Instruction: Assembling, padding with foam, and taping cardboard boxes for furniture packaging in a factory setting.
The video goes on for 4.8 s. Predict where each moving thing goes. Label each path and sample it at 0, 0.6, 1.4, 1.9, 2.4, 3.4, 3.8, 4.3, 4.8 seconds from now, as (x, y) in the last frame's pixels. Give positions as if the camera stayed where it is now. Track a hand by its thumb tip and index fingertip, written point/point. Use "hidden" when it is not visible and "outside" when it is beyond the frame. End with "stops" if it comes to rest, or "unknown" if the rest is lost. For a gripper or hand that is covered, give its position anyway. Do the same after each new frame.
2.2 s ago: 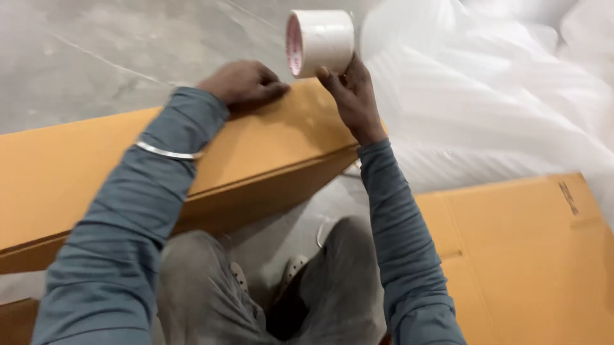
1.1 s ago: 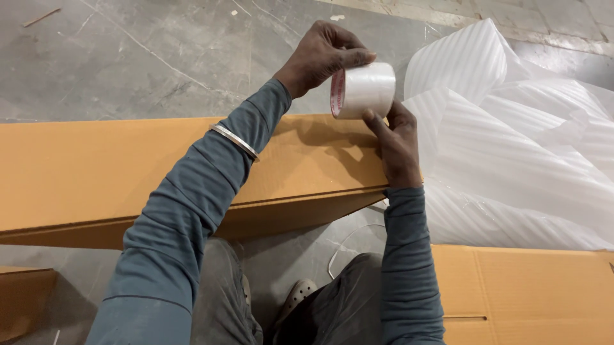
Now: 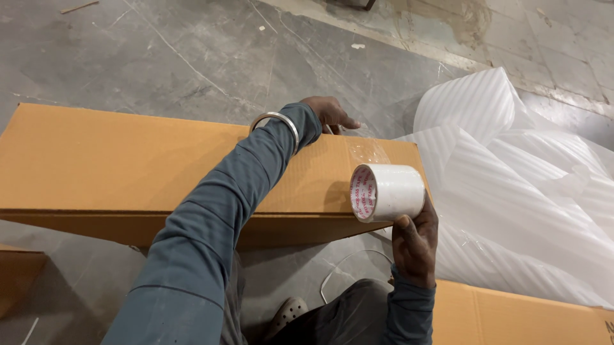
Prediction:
assembled brown cardboard box: (216, 182) (216, 182) (216, 182) (224, 173) (216, 185) (230, 186) (239, 186) (246, 184) (244, 185)
left hand: (358, 126)/(340, 129) (359, 134)/(345, 139) (350, 135)/(335, 137) (400, 131)/(372, 143) (389, 131)/(363, 142) (389, 94)/(357, 136) (389, 126)/(353, 136) (397, 117)/(362, 141) (389, 124)/(357, 142)
right hand: (404, 216)/(405, 181) (413, 214)/(404, 189) (407, 216)/(403, 193) (398, 213)/(393, 200) (389, 213)/(383, 201) (387, 208)/(380, 203) (386, 209)/(379, 202) (385, 208)/(377, 202) (397, 207)/(380, 207)

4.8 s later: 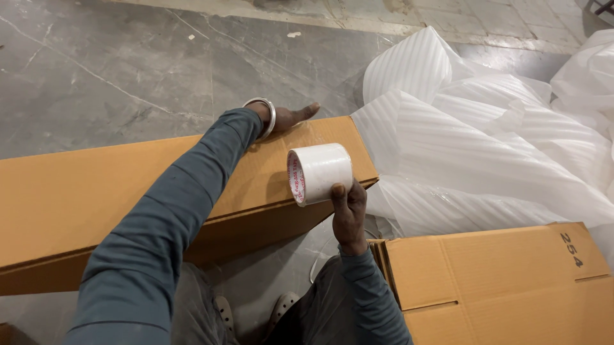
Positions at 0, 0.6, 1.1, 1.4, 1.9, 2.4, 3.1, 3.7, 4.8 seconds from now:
roll of clear packing tape: (320, 173) (323, 175) (322, 180) (329, 203) (317, 236) (324, 227) (307, 228) (302, 242) (320, 199)
assembled brown cardboard box: (182, 204) (173, 208) (159, 224) (157, 217) (160, 203) (178, 191) stops
left hand: (319, 107)/(300, 131) (311, 101)/(287, 119) (285, 224)/(281, 180) (280, 203)/(280, 172) (295, 202)/(282, 167) (334, 193)/(330, 186) (330, 216)/(330, 196) (339, 188)/(333, 186) (316, 123)/(280, 110)
right hand: (340, 187)/(329, 190) (333, 186)/(368, 149) (337, 184)/(337, 166) (338, 188)/(338, 178) (320, 219)/(320, 219) (324, 221)/(333, 193) (323, 214)/(316, 204) (316, 223)/(318, 221) (329, 197)/(334, 197)

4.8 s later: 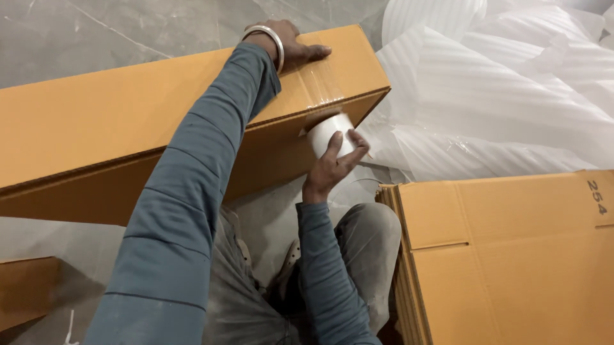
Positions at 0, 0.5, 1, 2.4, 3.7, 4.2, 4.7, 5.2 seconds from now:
roll of clear packing tape: (332, 137) (312, 143) (325, 126) (319, 154) (193, 101) (202, 116) (211, 120) (210, 123)
assembled brown cardboard box: (187, 129) (192, 128) (191, 128) (205, 139) (237, 93) stops
left hand: (328, 54)/(290, 42) (328, 57)/(290, 47) (328, 60)/(292, 56) (118, 93)/(89, 64) outside/(169, 5) (179, 30)/(179, 43) (193, 45)/(181, 61) (197, 51)/(187, 71)
right hand: (341, 135)/(346, 135) (312, 138)/(323, 140) (321, 127)/(336, 128) (329, 145)/(336, 147) (181, 110)/outside (195, 137)/(226, 42) (211, 149)/(235, 69) (211, 145)/(232, 73)

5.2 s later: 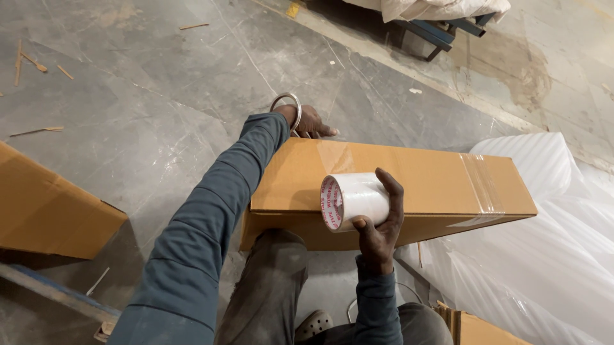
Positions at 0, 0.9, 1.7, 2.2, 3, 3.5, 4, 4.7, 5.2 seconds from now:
roll of clear packing tape: (354, 201) (358, 204) (352, 200) (347, 200) (355, 192) (339, 246) (332, 235) (337, 231) (322, 239)
left hand: (337, 134)/(317, 142) (320, 137)/(305, 134) (359, 137)/(334, 143) (361, 132)/(330, 144) (302, 206)/(313, 169) (311, 196)/(313, 168) (336, 225)/(347, 214) (340, 218)/(341, 212) (347, 218)/(346, 207)
right hand: (358, 222)/(381, 172) (354, 224)/(378, 179) (340, 220)/(365, 181) (335, 220)/(361, 183) (346, 204)/(372, 174) (346, 233)/(342, 238) (335, 221)/(336, 213) (334, 224)/(338, 209) (335, 217)/(329, 216)

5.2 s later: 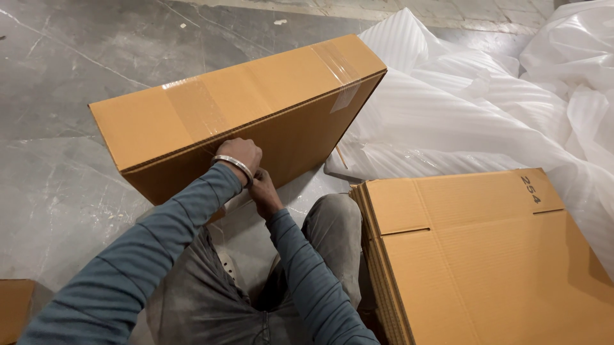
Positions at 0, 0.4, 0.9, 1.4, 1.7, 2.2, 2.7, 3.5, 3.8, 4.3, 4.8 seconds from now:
roll of clear packing tape: (239, 198) (238, 201) (238, 203) (273, 189) (273, 183) (221, 174) (227, 160) (223, 156) (220, 181) (221, 179) (224, 168)
left hand: (250, 168)/(244, 159) (249, 163)/(244, 157) (253, 153)/(248, 154) (250, 152)/(242, 155) (260, 146)/(263, 144) (218, 86)/(185, 94) (218, 92)/(186, 101) (217, 90)/(181, 97) (216, 85)/(181, 97) (217, 74)/(193, 97) (218, 86)/(194, 97)
right hand: (240, 173)/(235, 176) (244, 173)/(237, 172) (247, 176)/(244, 172) (286, 176)/(281, 174) (285, 178)/(286, 171) (211, 175)/(225, 172) (216, 161)/(231, 156) (214, 156)/(227, 151) (213, 181)/(225, 177) (209, 185)/(222, 180) (210, 169)/(225, 163)

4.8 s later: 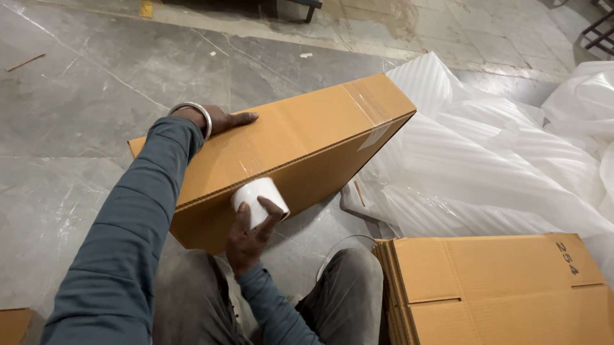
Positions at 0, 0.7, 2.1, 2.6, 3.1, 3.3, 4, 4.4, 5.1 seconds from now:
roll of clear packing tape: (260, 203) (228, 199) (223, 185) (224, 185) (229, 182) (229, 180) (225, 174) (243, 199) (266, 231)
assembled brown cardboard box: (278, 153) (207, 147) outside outside outside outside outside hidden hidden
left hand: (257, 120)/(230, 128) (159, 119)/(130, 117) (91, 183)/(40, 137) (100, 167)/(41, 139) outside outside unknown
right hand: (246, 205)/(261, 199) (226, 195)/(235, 184) (219, 178)/(222, 169) (220, 178)/(224, 169) (225, 174)/(228, 166) (226, 173)/(229, 165) (224, 174)/(226, 162) (252, 208)/(253, 188) (250, 253)/(245, 236)

